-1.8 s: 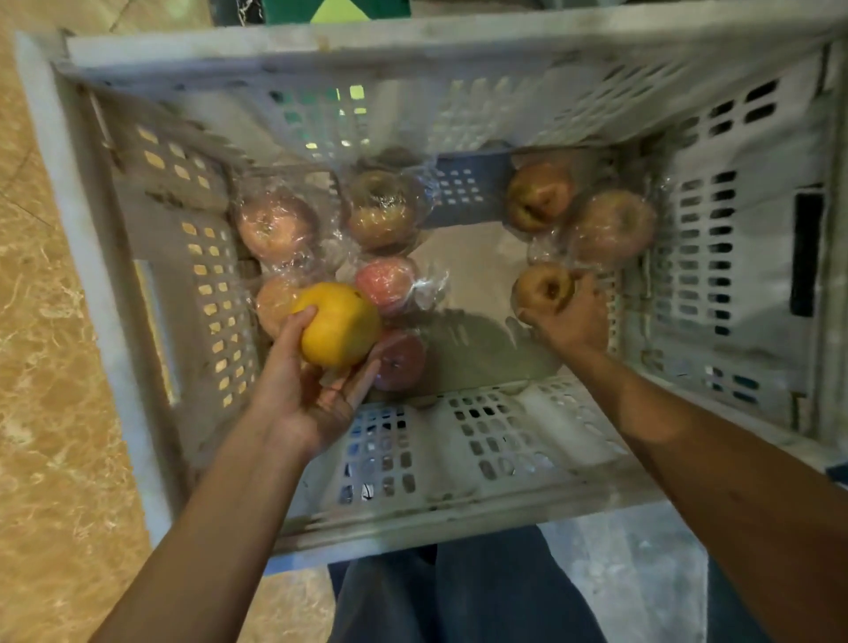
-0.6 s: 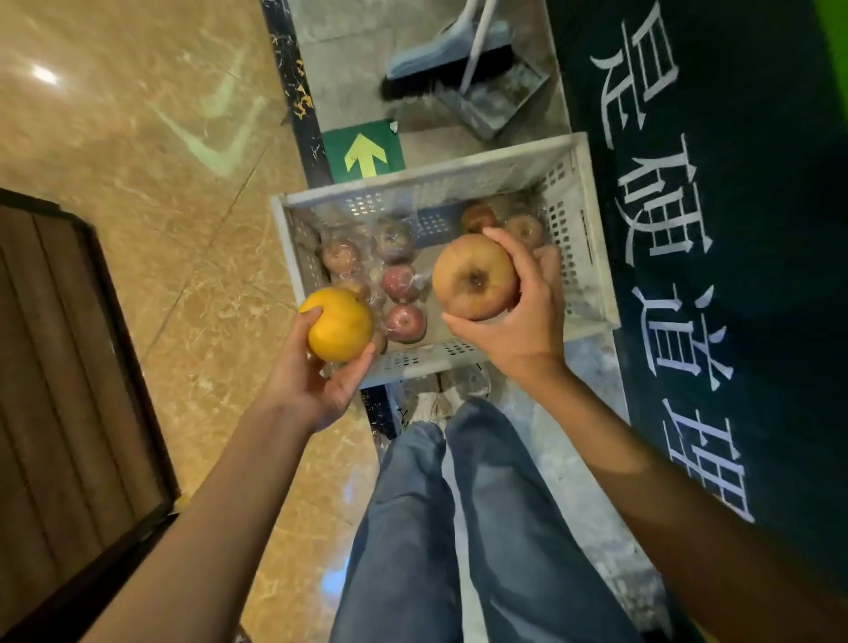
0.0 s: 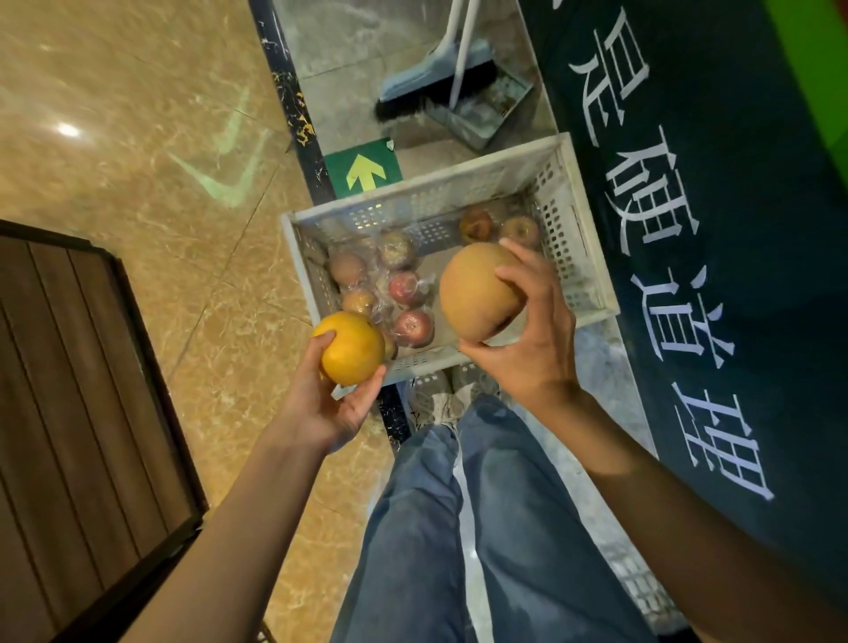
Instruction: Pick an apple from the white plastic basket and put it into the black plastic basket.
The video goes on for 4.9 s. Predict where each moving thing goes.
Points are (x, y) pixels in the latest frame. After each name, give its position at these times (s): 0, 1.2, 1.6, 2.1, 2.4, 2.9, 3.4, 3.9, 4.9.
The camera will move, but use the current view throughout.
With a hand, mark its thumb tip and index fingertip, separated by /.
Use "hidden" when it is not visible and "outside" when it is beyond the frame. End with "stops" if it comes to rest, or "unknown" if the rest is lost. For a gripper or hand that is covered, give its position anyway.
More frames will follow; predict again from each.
yellow-orange round fruit: (350, 347) (333, 345) (343, 344) (347, 345) (353, 345) (369, 334) (456, 314) (501, 311) outside
yellow-brown apple: (482, 292) (474, 258) (463, 255) (451, 284) (465, 300) (493, 280) (676, 234) (776, 435) outside
left hand: (341, 328)/(359, 356) (322, 325)/(344, 354) (333, 323)/(354, 352) (339, 322)/(359, 352) (345, 323)/(362, 352) (365, 309)/(377, 346) (471, 284)/(459, 335) (545, 287)/(485, 332) outside
right hand: (456, 330)/(500, 262) (501, 244)/(405, 283) (498, 236)/(408, 270) (437, 282)/(469, 266) (445, 332)/(473, 260) (489, 279)/(501, 265) (708, 186)/(672, 218) (847, 409)/(779, 412) outside

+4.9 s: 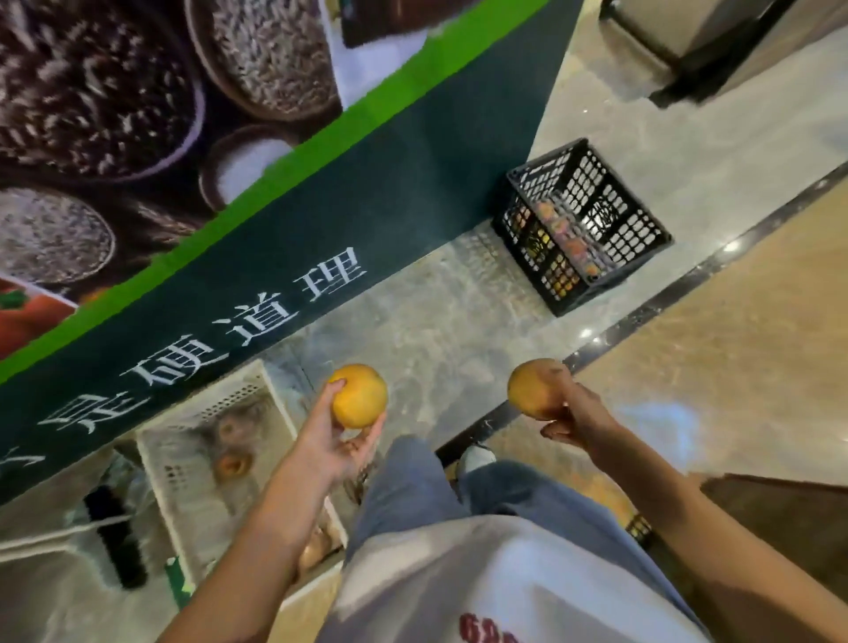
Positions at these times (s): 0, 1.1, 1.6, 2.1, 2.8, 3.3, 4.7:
yellow-orange round fruit: (356, 395) (487, 147) (574, 102) (600, 117) (569, 199) (559, 210) (650, 71)
yellow-brown apple: (538, 388) (600, 221) (669, 148) (647, 151) (589, 212) (576, 219) (659, 85)
left hand: (351, 373)/(367, 403) (496, 129)/(484, 159) (588, 84)/(564, 112) (611, 107)/(592, 126) (578, 197)/(558, 197) (564, 208)/(551, 205) (634, 85)/(625, 92)
right hand: (543, 364)/(545, 384) (614, 225)/(596, 239) (687, 143)/(662, 167) (652, 152)/(640, 174) (579, 210)/(597, 221) (566, 216)/(586, 222) (654, 123)/(657, 142)

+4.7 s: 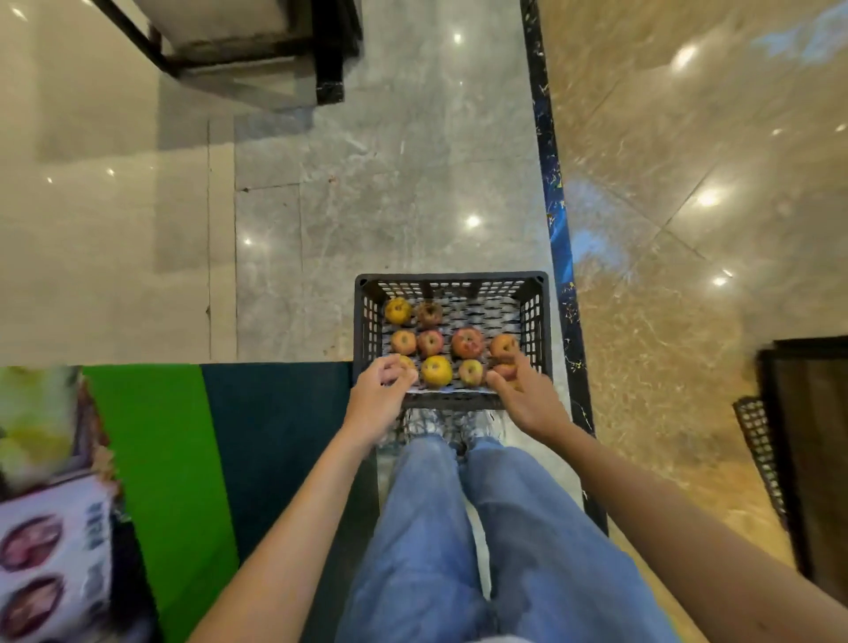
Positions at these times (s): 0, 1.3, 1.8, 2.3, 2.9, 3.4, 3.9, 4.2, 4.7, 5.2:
left hand: (416, 367)/(405, 354) outside outside outside outside outside outside outside outside outside
right hand: (484, 368)/(498, 352) outside outside outside outside outside outside outside outside outside

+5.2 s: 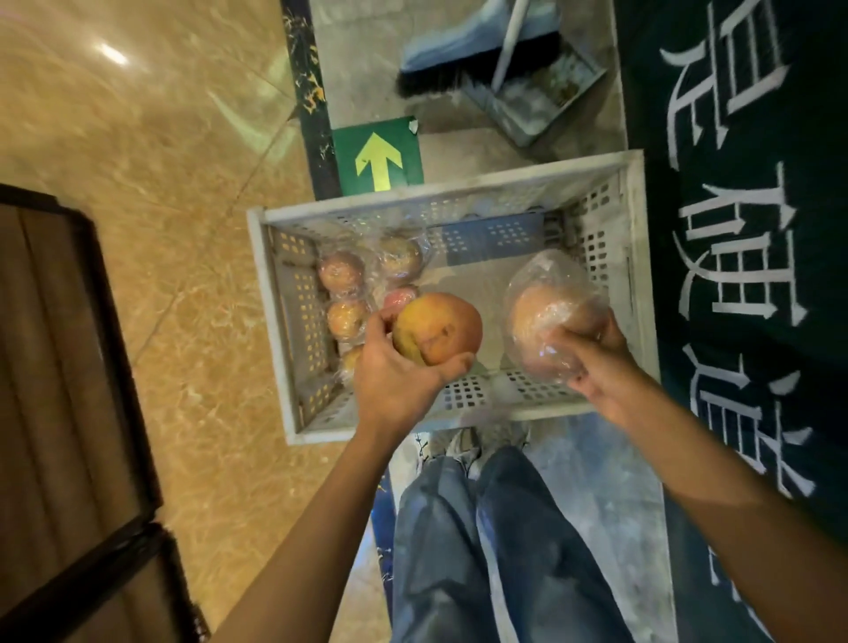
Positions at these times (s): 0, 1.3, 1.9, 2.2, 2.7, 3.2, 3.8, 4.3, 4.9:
bruised red-yellow apple: (437, 330) (347, 385) (333, 394) (330, 370) (374, 314) (388, 314) (398, 326) (341, 382) outside
plastic-wrapped pinkish apple: (554, 323) (544, 349) (561, 376) (557, 335) (487, 324) (463, 344) (460, 344) (470, 362) (470, 362)
left hand: (481, 357)/(409, 312) (366, 403)/(321, 373) (352, 412)/(310, 386) (352, 381)/(311, 355) (387, 319)/(355, 305) (399, 319)/(372, 309) (414, 330)/(380, 316) (379, 417)/(304, 358) unknown
right hand: (533, 334)/(564, 299) (621, 330)/(514, 332) (514, 410)/(611, 301) (510, 385)/(608, 270) (461, 308)/(496, 308) (446, 353)/(469, 314) (449, 354)/(470, 324) (489, 397)/(517, 349) (526, 613)/(595, 472)

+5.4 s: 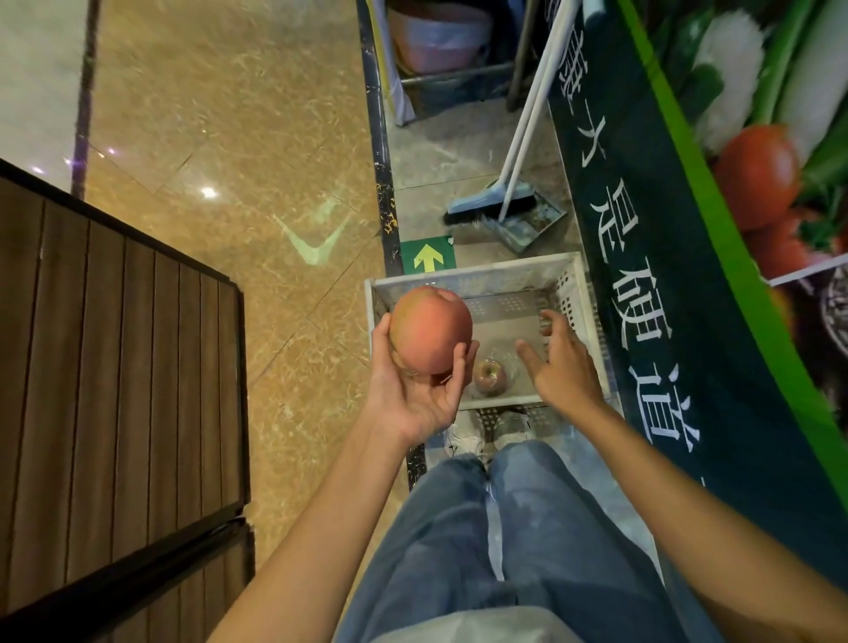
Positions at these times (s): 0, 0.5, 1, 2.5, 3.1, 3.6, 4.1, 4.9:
bruised red-yellow apple: (431, 330) (420, 307) (450, 293) (598, 594) outside outside outside outside
left hand: (397, 304)/(471, 337) (464, 332)/(391, 272) (495, 309)/(428, 270) (569, 617)/(617, 568) outside outside outside outside
right hand: (516, 338)/(540, 310) (524, 336)/(552, 300) (533, 313)/(552, 280) outside outside outside outside outside

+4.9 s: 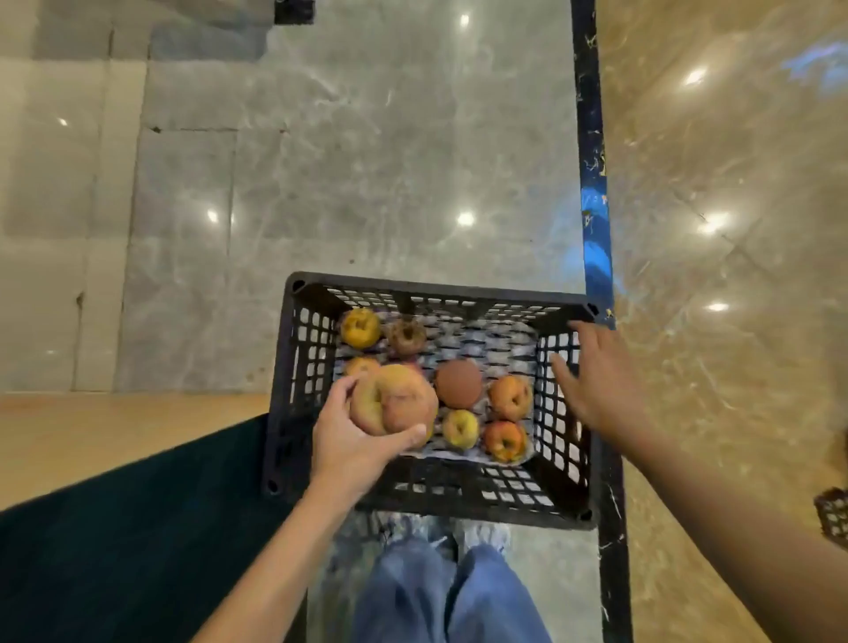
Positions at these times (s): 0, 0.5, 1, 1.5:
bruised red-yellow apple: (394, 403) (455, 335) (466, 338) (465, 337)
left hand: (426, 429)/(374, 371) (473, 350)/(437, 314) (485, 346)/(443, 325) (489, 349)/(443, 322)
right hand: (554, 354)/(575, 325) (517, 296)/(527, 286) stops

